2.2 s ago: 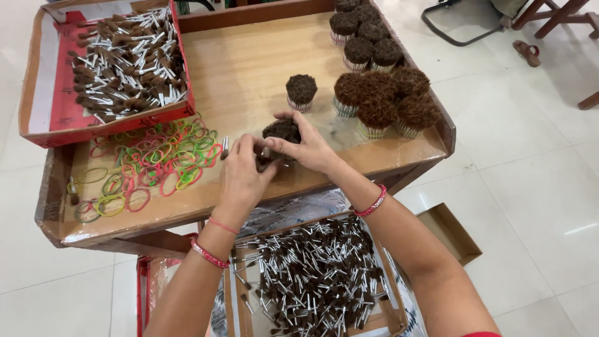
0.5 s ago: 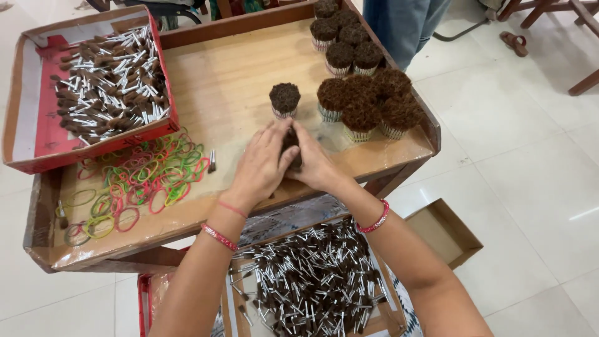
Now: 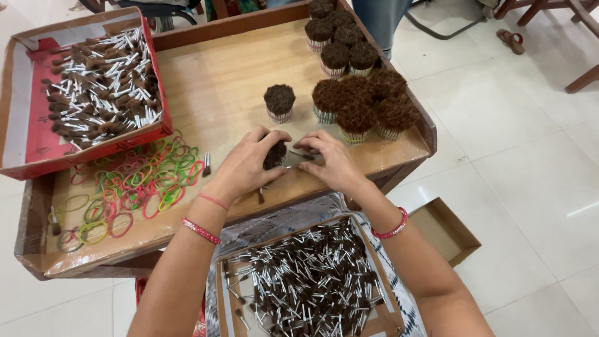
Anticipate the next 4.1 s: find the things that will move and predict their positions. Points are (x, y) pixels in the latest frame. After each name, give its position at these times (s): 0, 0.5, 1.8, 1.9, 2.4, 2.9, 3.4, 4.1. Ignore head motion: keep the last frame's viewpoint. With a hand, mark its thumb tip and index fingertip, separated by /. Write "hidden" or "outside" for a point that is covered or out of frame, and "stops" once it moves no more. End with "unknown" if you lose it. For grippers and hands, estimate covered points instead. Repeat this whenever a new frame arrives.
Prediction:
round bundle of dark brush heads: (275, 154) (265, 144) (273, 153) (275, 154) (272, 148) (271, 146) (283, 150) (267, 125)
left hand: (282, 171)/(288, 137) (273, 158)/(271, 129) (272, 140)/(272, 144) (272, 141)/(272, 143) (280, 159)/(276, 137) (276, 161)/(274, 134) (285, 151)/(280, 136) (279, 142)/(274, 116)
right hand: (300, 168)/(298, 145) (307, 147)/(305, 143) (280, 154)/(280, 148) (279, 154)/(278, 149) (303, 150)/(305, 143) (305, 153)/(304, 146) (297, 152)/(283, 138) (315, 141)/(309, 129)

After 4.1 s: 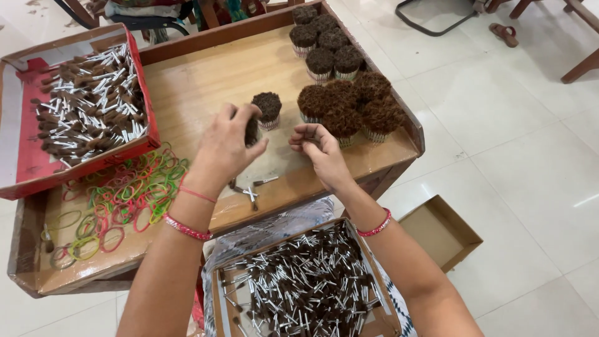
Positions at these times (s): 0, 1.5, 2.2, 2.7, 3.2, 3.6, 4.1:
round bundle of dark brush heads: (250, 130) (258, 147) (261, 145) (230, 118) stops
bunch of loose brush heads with silver stems: hidden hidden hidden (236, 183) (236, 183) (276, 155) (286, 155)
left hand: (266, 146)/(259, 120) (264, 156)/(263, 132) (264, 153)/(263, 132) (225, 117)/(194, 88) (194, 179)/(185, 169) (227, 165)/(218, 163) (249, 168)/(239, 161)
right hand: (304, 142)/(297, 130) (298, 142)/(291, 127) (301, 140)/(295, 134) (302, 142)/(297, 136) (265, 172)/(260, 165) (278, 143)/(262, 149) (285, 142)/(269, 147)

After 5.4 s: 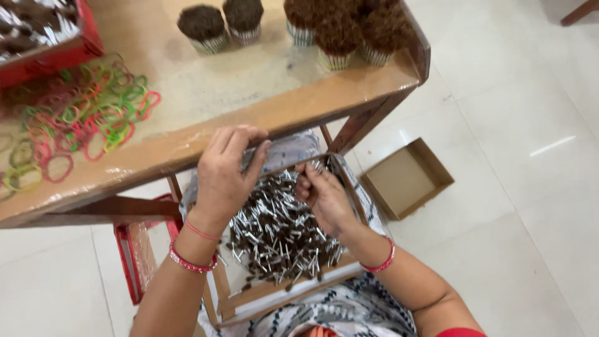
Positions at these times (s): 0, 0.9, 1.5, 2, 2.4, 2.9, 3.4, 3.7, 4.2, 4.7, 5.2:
bunch of loose brush heads with silver stems: (314, 172) (312, 249) (308, 245) (291, 263) (303, 254) (298, 233) (288, 241) (292, 242) (286, 234) (289, 227) (280, 235)
left hand: (268, 151)/(261, 138) (214, 158)/(208, 154) (231, 152)/(228, 146) (281, 264)/(279, 248) (224, 249)/(223, 241) (252, 245)/(251, 239) (236, 205)/(242, 188) (241, 218)/(239, 211) (270, 267)/(283, 250) (272, 242)/(260, 219) (262, 241)/(260, 232)
right hand: (312, 169)/(301, 177) (307, 244)/(301, 252) (305, 241)/(298, 251) (297, 252)/(284, 254) (300, 253)/(293, 262) (296, 229)/(284, 232) (281, 240)/(273, 245) (290, 233)/(278, 242) (286, 229)/(278, 228) (290, 211)/(278, 216) (281, 224)/(271, 227)

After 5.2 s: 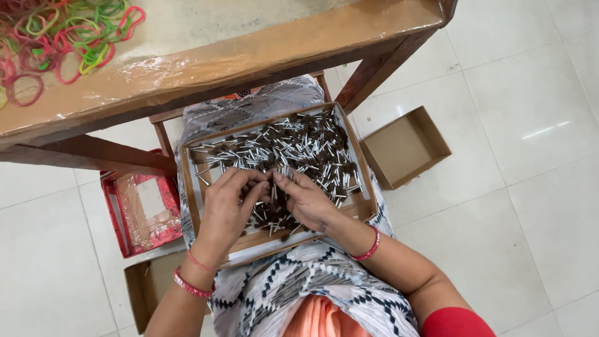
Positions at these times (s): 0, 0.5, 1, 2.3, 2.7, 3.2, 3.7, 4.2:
bunch of loose brush heads with silver stems: (280, 183) (292, 174) (285, 180) (276, 195) (286, 194) (282, 197) (286, 189) (284, 190)
left hand: (261, 184)/(260, 175) (285, 200)/(273, 190) (273, 192)/(267, 185) (263, 201)/(258, 191) (229, 156)/(230, 142) (247, 178)/(247, 164) (255, 204)/(253, 196) (273, 200)/(270, 190)
right hand: (281, 174)/(270, 177) (296, 160)/(286, 162) (301, 161)/(281, 168) (273, 190)/(269, 193) (287, 179)/(278, 190) (279, 185)/(268, 197) (283, 186)/(275, 181) (283, 185)/(272, 183)

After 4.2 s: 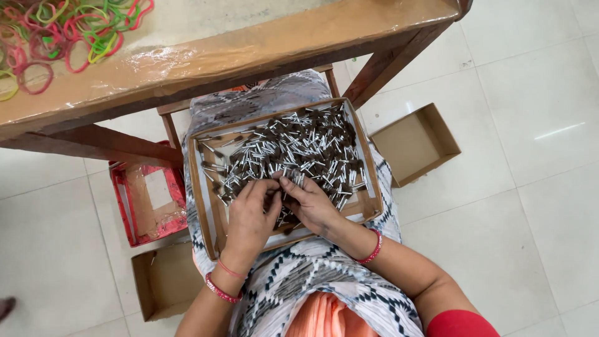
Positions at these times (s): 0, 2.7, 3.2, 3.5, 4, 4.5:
bunch of loose brush heads with silver stems: (289, 184) hidden hidden hidden (295, 210) (289, 220)

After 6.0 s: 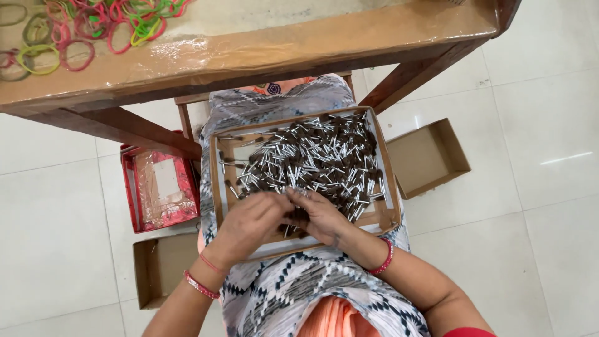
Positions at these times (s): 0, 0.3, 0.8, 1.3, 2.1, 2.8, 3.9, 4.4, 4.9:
bunch of loose brush heads with silver stems: (298, 205) (299, 200) (301, 186) (303, 189) (310, 201) (312, 191) (322, 193) (325, 190) (321, 203)
left hand: (278, 208)/(279, 197) (259, 169)/(253, 162) (289, 195)/(284, 187) (276, 185)/(283, 174) (309, 222)/(312, 181) (270, 170)/(271, 161) (309, 201)/(312, 191) (306, 206)/(310, 195) (291, 171)/(293, 158)
right hand: (293, 189)/(282, 194) (293, 194)/(285, 196) (297, 180)/(287, 180) (302, 183)/(292, 185) (298, 200)/(292, 201) (307, 185)/(298, 191) (319, 183)/(309, 187) (319, 186)/(310, 184) (309, 202)/(308, 211)

